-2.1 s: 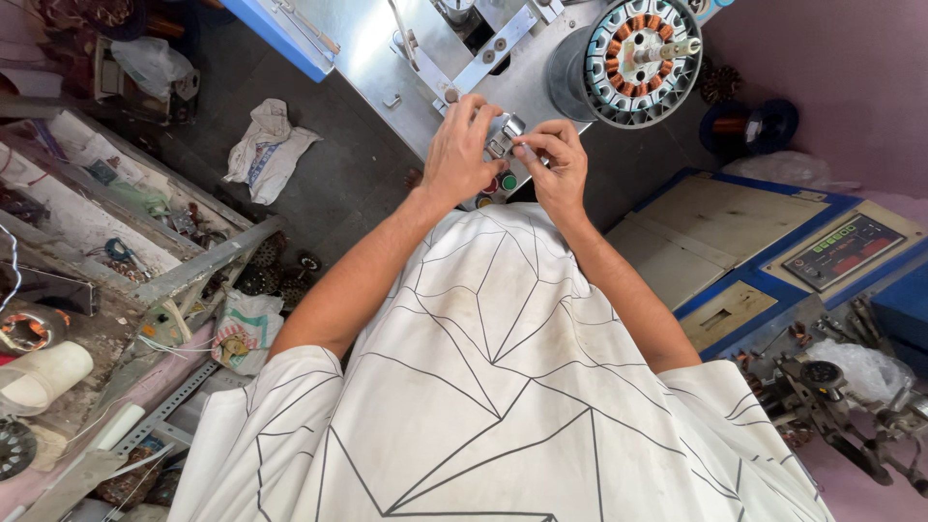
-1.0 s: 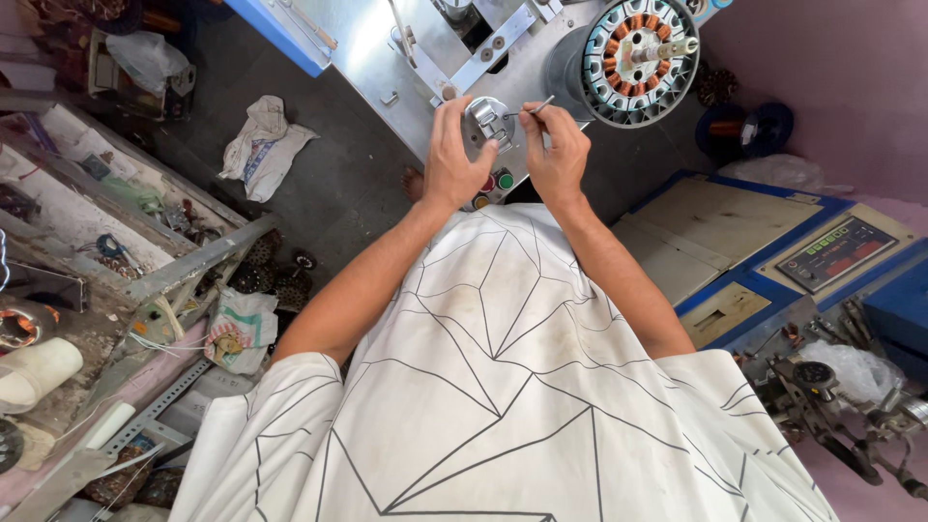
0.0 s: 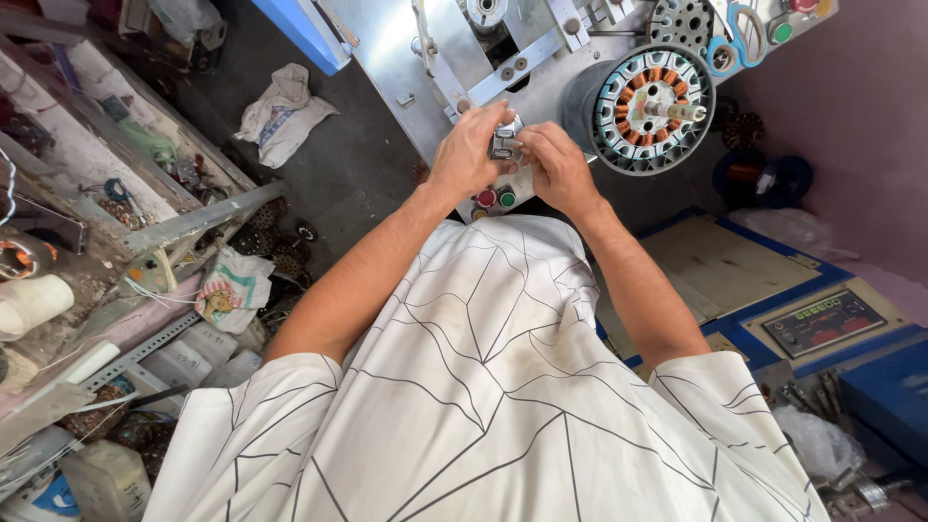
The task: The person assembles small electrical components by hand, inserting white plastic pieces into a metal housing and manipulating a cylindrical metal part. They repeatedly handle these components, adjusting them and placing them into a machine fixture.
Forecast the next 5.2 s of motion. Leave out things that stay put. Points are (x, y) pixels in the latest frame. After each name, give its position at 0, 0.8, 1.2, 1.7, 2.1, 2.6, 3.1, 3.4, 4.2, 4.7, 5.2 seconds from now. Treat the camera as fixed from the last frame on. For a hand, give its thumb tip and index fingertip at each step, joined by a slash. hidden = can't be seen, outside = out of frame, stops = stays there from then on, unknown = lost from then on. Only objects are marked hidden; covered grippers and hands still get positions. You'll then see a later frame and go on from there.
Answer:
metal hex key: (558, 154) (544, 129) (536, 153) (538, 143) (546, 156) (557, 155) (579, 184) (560, 161) (540, 154) (547, 156) (560, 145)
left hand: (511, 171)/(506, 108) (512, 172)/(507, 111) (513, 166)/(513, 108) (518, 165)/(514, 103) (518, 167)/(514, 108) (517, 170)/(516, 114) (530, 139)/(492, 153) (518, 153)/(486, 133) (528, 176)/(511, 126) stops
right hand: (534, 155)/(517, 138) (533, 138)/(529, 141) (532, 149)/(523, 139) (530, 149)/(533, 131) (522, 149)/(539, 141) (522, 151)/(520, 142) (564, 184)/(559, 178) (552, 165)/(551, 155) (524, 151)/(539, 140) (525, 158)/(537, 151) (545, 145)/(541, 137)

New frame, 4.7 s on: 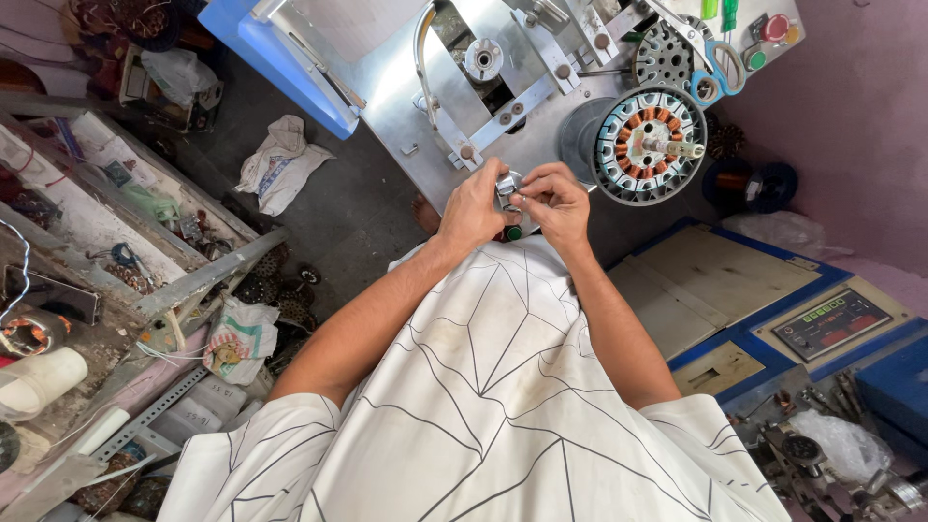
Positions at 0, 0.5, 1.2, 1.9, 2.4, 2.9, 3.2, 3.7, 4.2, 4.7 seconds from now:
cylindrical metal part: (508, 190) (507, 192) (500, 204) (498, 204) (496, 205) (502, 207) (492, 198) (492, 217) (494, 220) (494, 209)
metal hex key: (536, 196) (550, 183) (545, 193) (540, 192) (538, 193) (536, 183) (534, 189) (533, 202) (537, 201) (539, 170)
left hand: (522, 220)/(503, 173) (521, 222)/(501, 175) (503, 234)/(507, 183) (494, 233)/(510, 188) (496, 233)/(501, 188) (507, 234)/(496, 197) (507, 216)/(507, 179) (484, 241)/(515, 194) (499, 249)/(504, 196) (468, 183)/(490, 204)
right hand: (516, 199)/(527, 192) (534, 187)/(529, 181) (524, 209)/(516, 198) (517, 205)/(518, 195) (515, 201)/(523, 190) (521, 194)/(517, 186) (522, 208)/(519, 199) (515, 218)/(515, 212) (519, 211)/(522, 207) (538, 201)/(534, 184)

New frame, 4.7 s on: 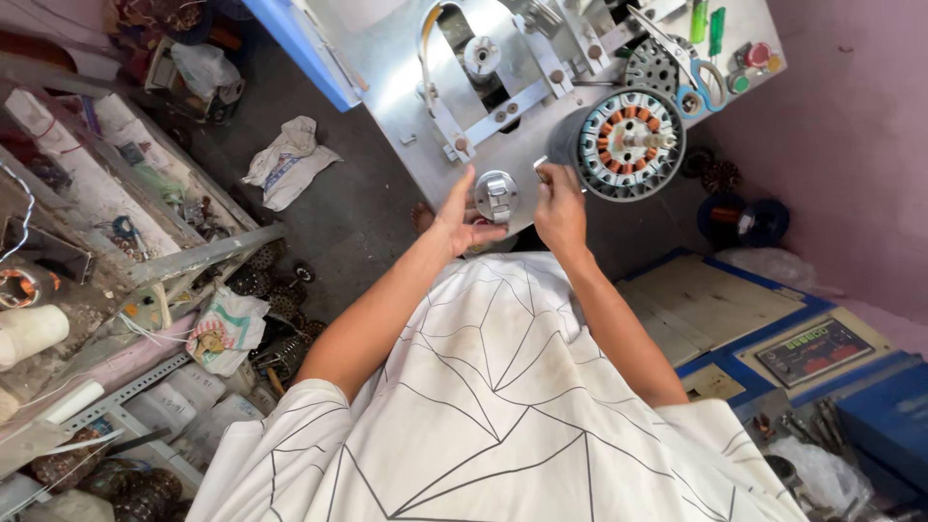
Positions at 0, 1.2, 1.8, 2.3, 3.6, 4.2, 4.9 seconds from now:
cylindrical metal part: (496, 196) (480, 65) (434, 11) outside outside outside hidden
metal hex key: (541, 165) (533, 141) stops
left hand: (473, 167)/(492, 192) (454, 91)/(450, 63) (435, 17)/(432, 1) outside outside outside outside
right hand: (540, 186)/(537, 170) (474, 40)/(471, 35) outside outside outside outside outside

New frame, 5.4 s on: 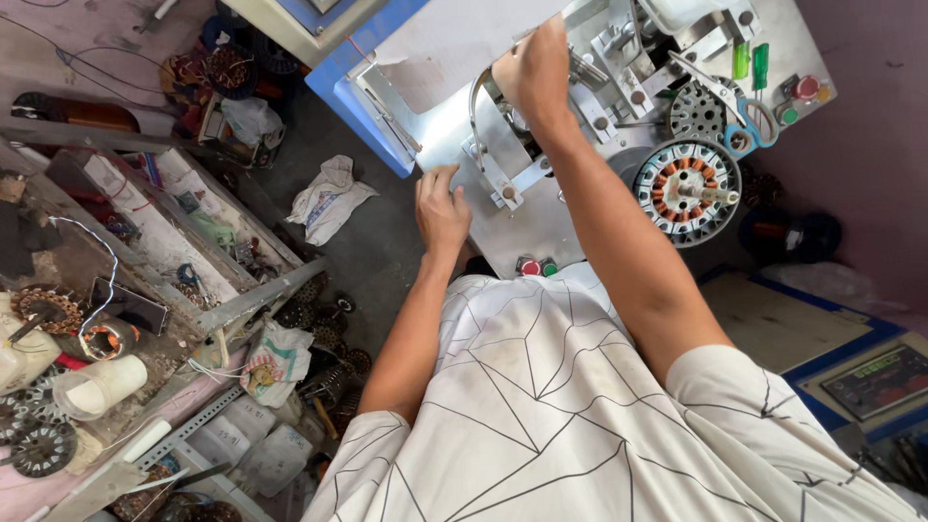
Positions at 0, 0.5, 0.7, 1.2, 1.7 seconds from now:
small metal screw: hidden hidden (497, 207) (549, 247) (541, 242)
left hand: (459, 187)/(455, 163) (467, 198)/(466, 196) (497, 208)/(496, 205) (554, 257)/(551, 245) (539, 244)/(529, 233)
right hand: (509, 39)/(516, 18) (541, 238)/(548, 237) (539, 236)/(531, 242) (554, 232)/(541, 241) (547, 244)/(544, 238)

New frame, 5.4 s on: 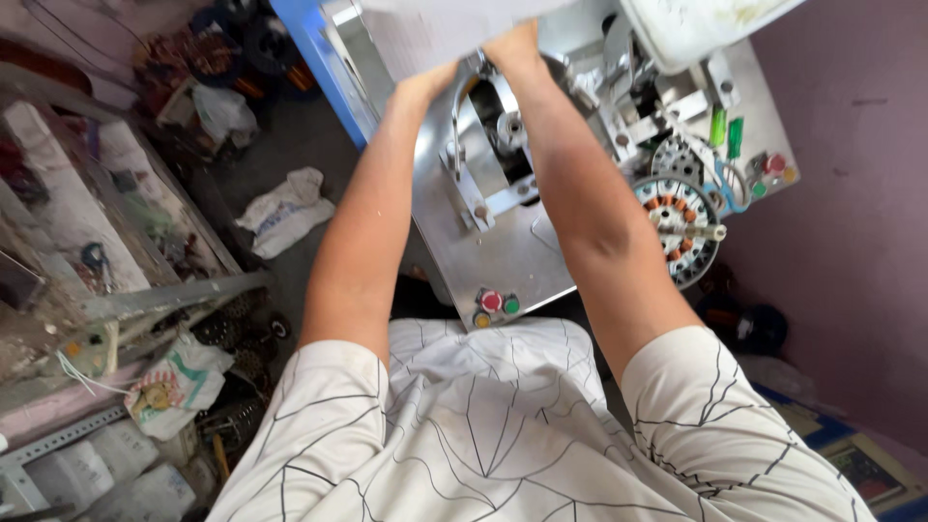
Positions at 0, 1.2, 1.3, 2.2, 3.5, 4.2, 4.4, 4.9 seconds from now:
left hand: (467, 25)/(452, 3) outside outside outside (433, 9)/outside outside outside outside

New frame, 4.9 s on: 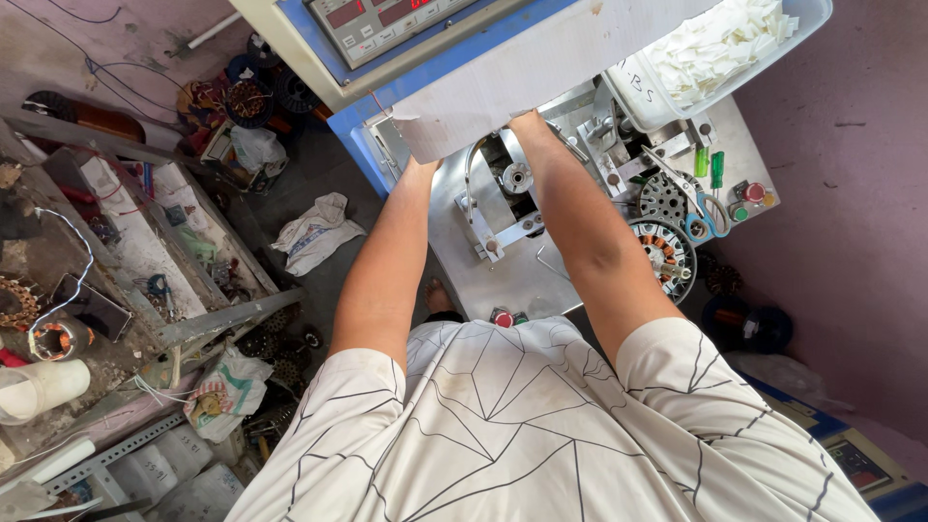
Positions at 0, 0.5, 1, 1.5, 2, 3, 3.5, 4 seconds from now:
metal hex key: (550, 265) (550, 265) (548, 256) (513, 152) hidden hidden hidden hidden
left hand: (419, 85)/(427, 71) (432, 83)/(433, 67) (473, 98)/(460, 82) (474, 105)/(461, 80) (417, 87)/(441, 68) (416, 91)/(445, 70) (463, 93)/(465, 87) (587, 259)/(587, 233)
right hand: (470, 86)/(475, 68) (469, 82)/(469, 70) (540, 249)/(546, 241) (519, 169)/(514, 160) (468, 93)/(473, 61) (486, 78)/(482, 53) (499, 92)/(504, 69) (539, 265)/(545, 254)

